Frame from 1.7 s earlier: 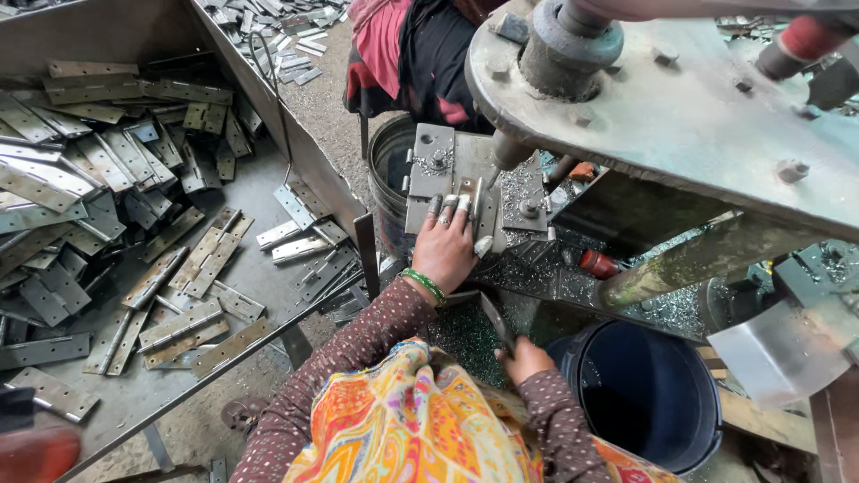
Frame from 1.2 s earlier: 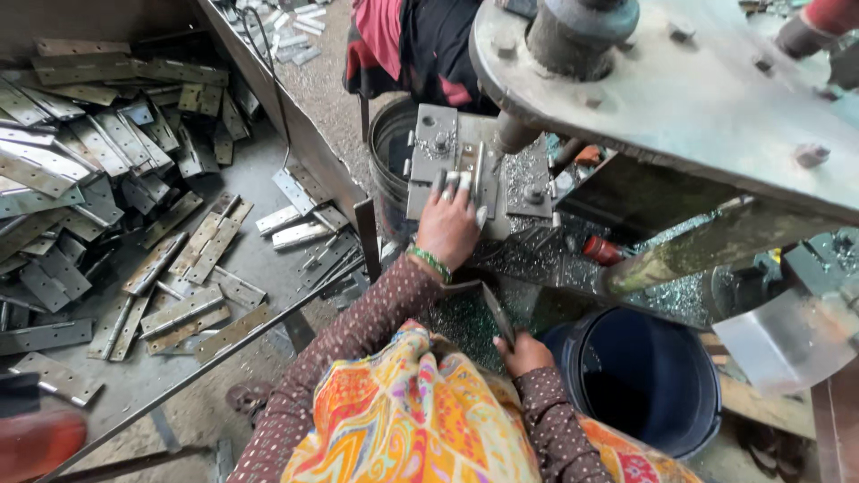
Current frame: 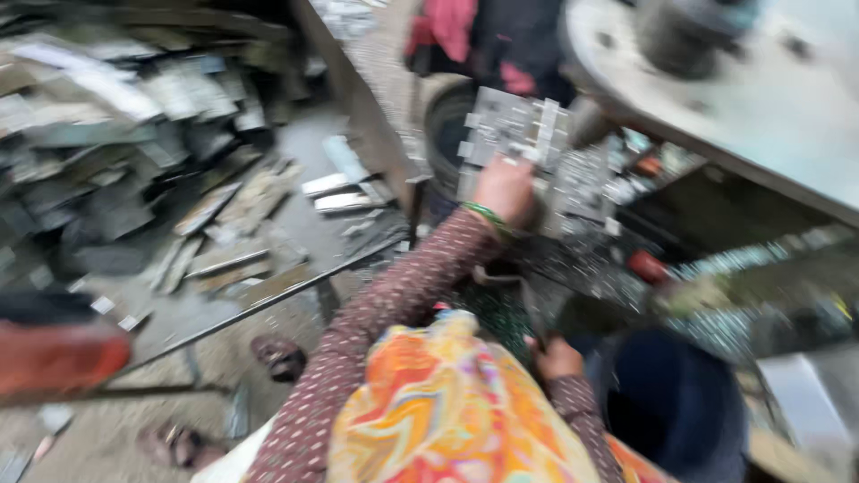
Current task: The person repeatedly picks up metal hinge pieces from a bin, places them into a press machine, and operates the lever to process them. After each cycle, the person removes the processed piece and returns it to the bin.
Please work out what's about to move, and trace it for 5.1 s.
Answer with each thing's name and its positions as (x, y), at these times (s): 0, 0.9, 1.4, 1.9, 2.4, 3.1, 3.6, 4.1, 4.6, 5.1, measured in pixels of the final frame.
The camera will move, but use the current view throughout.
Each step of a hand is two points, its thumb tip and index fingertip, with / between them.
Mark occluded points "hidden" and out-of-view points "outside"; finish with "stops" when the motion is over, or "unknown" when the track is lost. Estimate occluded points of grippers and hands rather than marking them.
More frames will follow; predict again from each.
metal press lever handle: (532, 315) (551, 308) (553, 308) (533, 314) (546, 306) (538, 312) (532, 309) (546, 304) (537, 291) (549, 311)
steel butt hinge: (250, 208) (232, 199) (500, 193) (534, 182) (540, 167) (552, 159) (544, 150) (543, 139) (539, 162) (574, 230)
left hand: (529, 195)/(526, 190) (253, 196)/(238, 173) (518, 226)/(494, 192) (534, 220)/(526, 192) (531, 202)/(529, 181) (539, 200)/(535, 192) (532, 205)/(528, 196) (529, 186)/(525, 181) (540, 209)/(528, 208) (549, 251)/(554, 240)
right hand: (527, 339)/(544, 343) (546, 334)/(568, 341) (542, 326)/(566, 333) (532, 336)/(549, 338) (538, 329)/(556, 330) (532, 332)/(550, 340) (528, 331)/(548, 334) (538, 326)/(558, 331) (546, 314)/(561, 323) (576, 302)/(585, 309)

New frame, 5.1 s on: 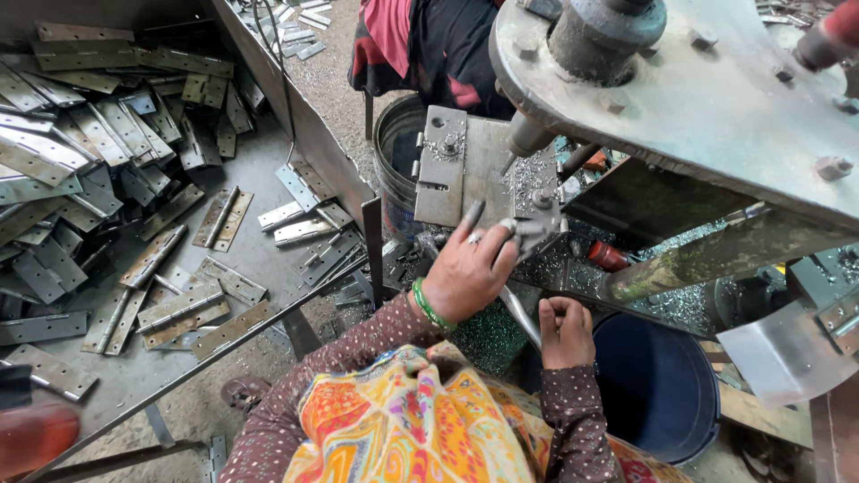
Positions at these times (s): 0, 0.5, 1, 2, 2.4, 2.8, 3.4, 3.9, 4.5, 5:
steel butt hinge: (526, 233) (468, 190) (488, 195) (489, 158) (489, 161) (487, 137) (492, 142) stops
steel butt hinge: (221, 219) (221, 219) (221, 219) (221, 219) (221, 219) (221, 219) (189, 224) (196, 284) (226, 277) (211, 272)
left hand: (505, 258)/(508, 246) (465, 230)/(447, 200) (487, 236)/(476, 207) (490, 202)/(480, 187) (482, 213)/(477, 198) (485, 203)/(476, 205) (203, 233)/(186, 215) (274, 286)/(253, 270) (237, 260)/(239, 246) (242, 259)/(237, 250)
right hand: (542, 301)/(552, 307) (529, 309)/(541, 311) (499, 339)/(517, 339) (509, 326)/(531, 329) (507, 334)/(527, 335) (505, 342)/(523, 344) (523, 330)/(546, 338) (526, 330)/(549, 341) (522, 330)/(545, 337) (528, 333)/(552, 335)

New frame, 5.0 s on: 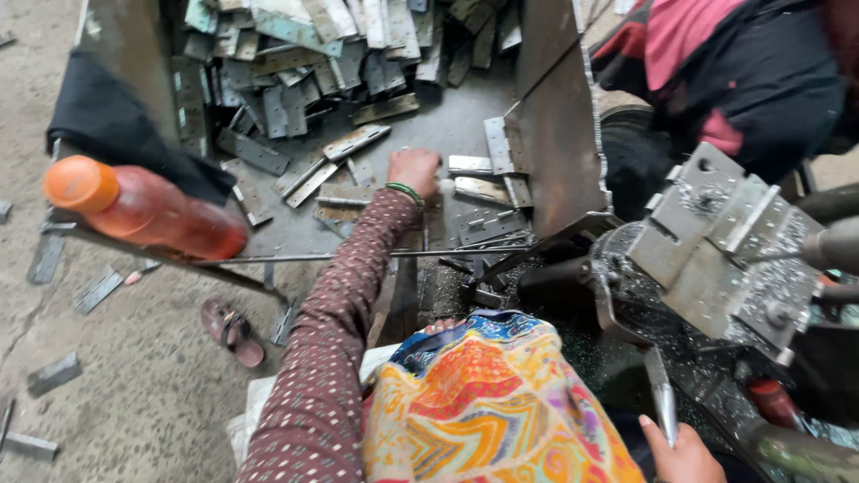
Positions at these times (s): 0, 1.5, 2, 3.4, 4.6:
metal press lever handle: (662, 394) (645, 394) (642, 385) (635, 387) (634, 392)
steel butt hinge: (419, 181) (766, 296) (768, 290) (783, 269) (793, 237)
left hand: (433, 181)/(433, 171) (715, 318)/(706, 287) (697, 315)/(702, 290) (698, 297)/(703, 281) (717, 263)/(709, 258)
right hand: (643, 417)/(664, 435) (635, 416)/(651, 432) (629, 410)/(644, 426) (620, 411)/(634, 428) (623, 407)/(635, 425)

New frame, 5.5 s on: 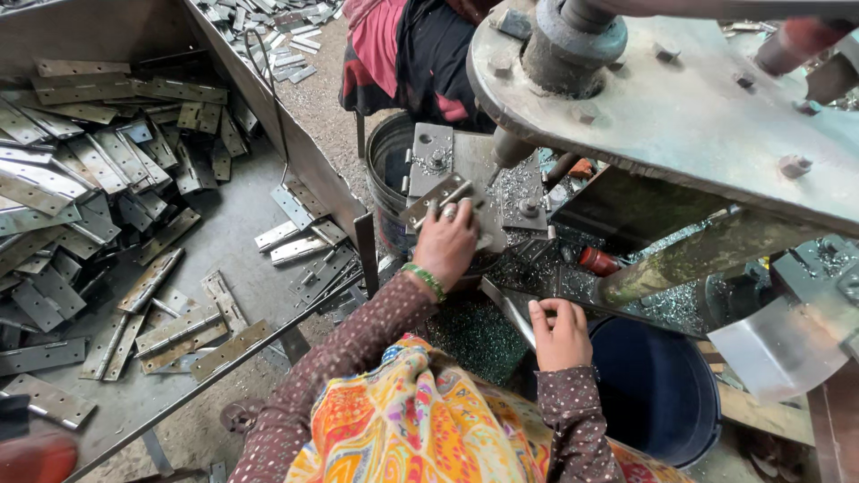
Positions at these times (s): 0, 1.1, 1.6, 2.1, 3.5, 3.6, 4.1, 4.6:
steel butt hinge: (438, 203) (469, 188) (470, 190) (471, 185) (482, 155) stops
steel butt hinge: (181, 335) (181, 335) (181, 335) (181, 335) (181, 335) (181, 335) (217, 331) (435, 192)
left hand: (474, 227)/(470, 215) (469, 223)/(463, 205) (469, 229)/(462, 215) (469, 219)/(464, 208) (299, 281)/(296, 257) (220, 319)/(227, 287) (186, 337)/(198, 306) (432, 215)/(435, 197)
right hand: (533, 303)/(545, 308) (502, 338)/(526, 337) (505, 337)/(525, 335) (505, 336)/(524, 333) (509, 339)/(534, 342) (515, 344)/(539, 352) (521, 352)/(541, 348) (514, 348)/(539, 350)

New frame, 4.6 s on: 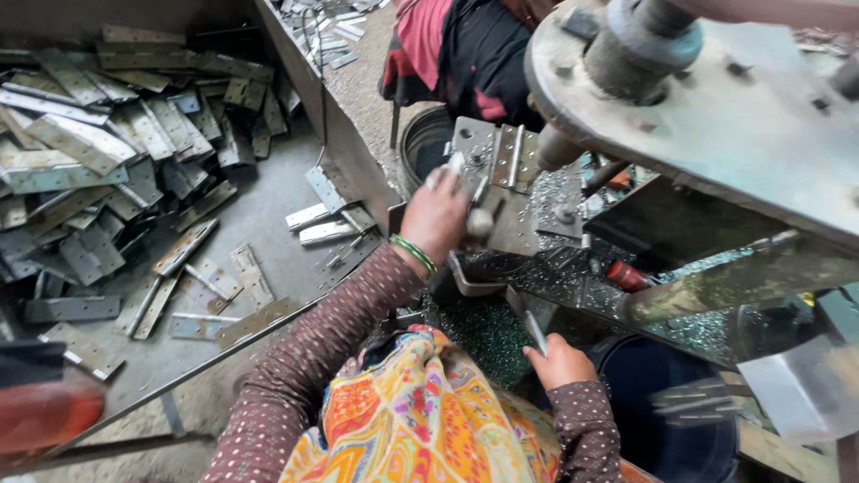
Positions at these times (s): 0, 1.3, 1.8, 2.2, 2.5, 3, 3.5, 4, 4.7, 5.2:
metal press lever handle: (529, 325) (516, 327) (520, 328) (518, 322) (518, 331) (514, 330) (510, 335) (532, 323) (528, 315) (518, 313)
steel butt hinge: (463, 188) (510, 204) (506, 192) (505, 193) (509, 191) (511, 179) (508, 160) (511, 232) (475, 199) (504, 210)
left hand: (461, 208)/(466, 191) (507, 249)/(498, 224) (504, 223)/(499, 208) (499, 237)/(496, 223) (498, 236)/(495, 225) (508, 227)/(499, 219) (502, 201)/(498, 198) (507, 280)/(508, 258) (491, 230)/(488, 207) (514, 246)/(497, 219)
right hand: (525, 350)/(549, 355) (513, 356)/(531, 356) (518, 349)/(537, 352) (518, 349)/(535, 351) (514, 354)/(532, 358) (506, 361)/(525, 366) (510, 356)/(528, 360) (551, 314)/(561, 322) (546, 320)/(557, 328) (512, 342)/(536, 339)

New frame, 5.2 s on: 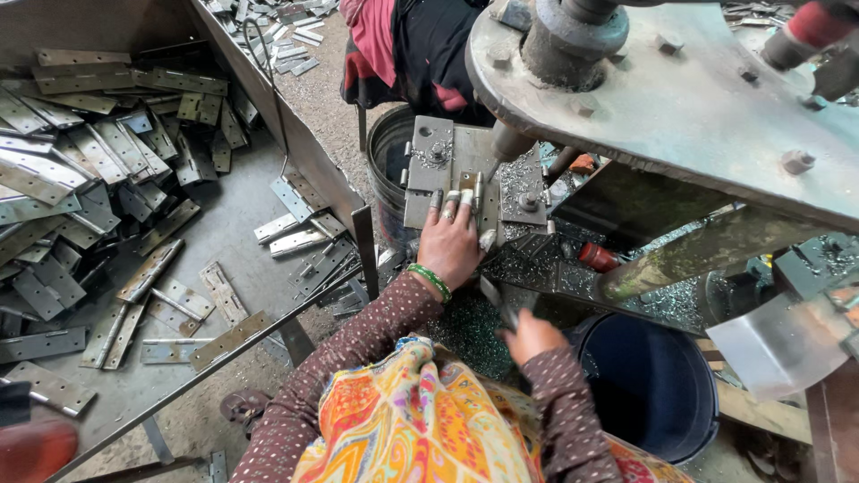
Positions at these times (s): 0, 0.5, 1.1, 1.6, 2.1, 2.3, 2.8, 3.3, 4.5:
metal press lever handle: (501, 305) (505, 303) (506, 300) (503, 307) (498, 318) (512, 308) (522, 311) (515, 310) (514, 305)
steel butt hinge: (476, 204) (477, 189) (477, 171) (480, 168) (480, 155) stops
steel butt hinge: (223, 293) (223, 293) (223, 293) (223, 293) (223, 293) (223, 293) (221, 283) (244, 271) (474, 212)
left hand: (489, 239)/(470, 214) (474, 226)/(465, 210) (473, 215)/(468, 206) (479, 216)/(469, 207) (456, 239)/(453, 230) (362, 283)/(358, 256) (230, 292)/(204, 270) (234, 293)/(212, 265) (490, 260)/(463, 231)
right hand: (497, 335)/(521, 329) (504, 335)/(525, 334) (505, 330)/(526, 328) (507, 334)/(526, 331) (496, 340)/(515, 342) (510, 337)/(533, 335) (519, 341)/(542, 340) (516, 340)/(540, 337) (514, 329)/(537, 327)

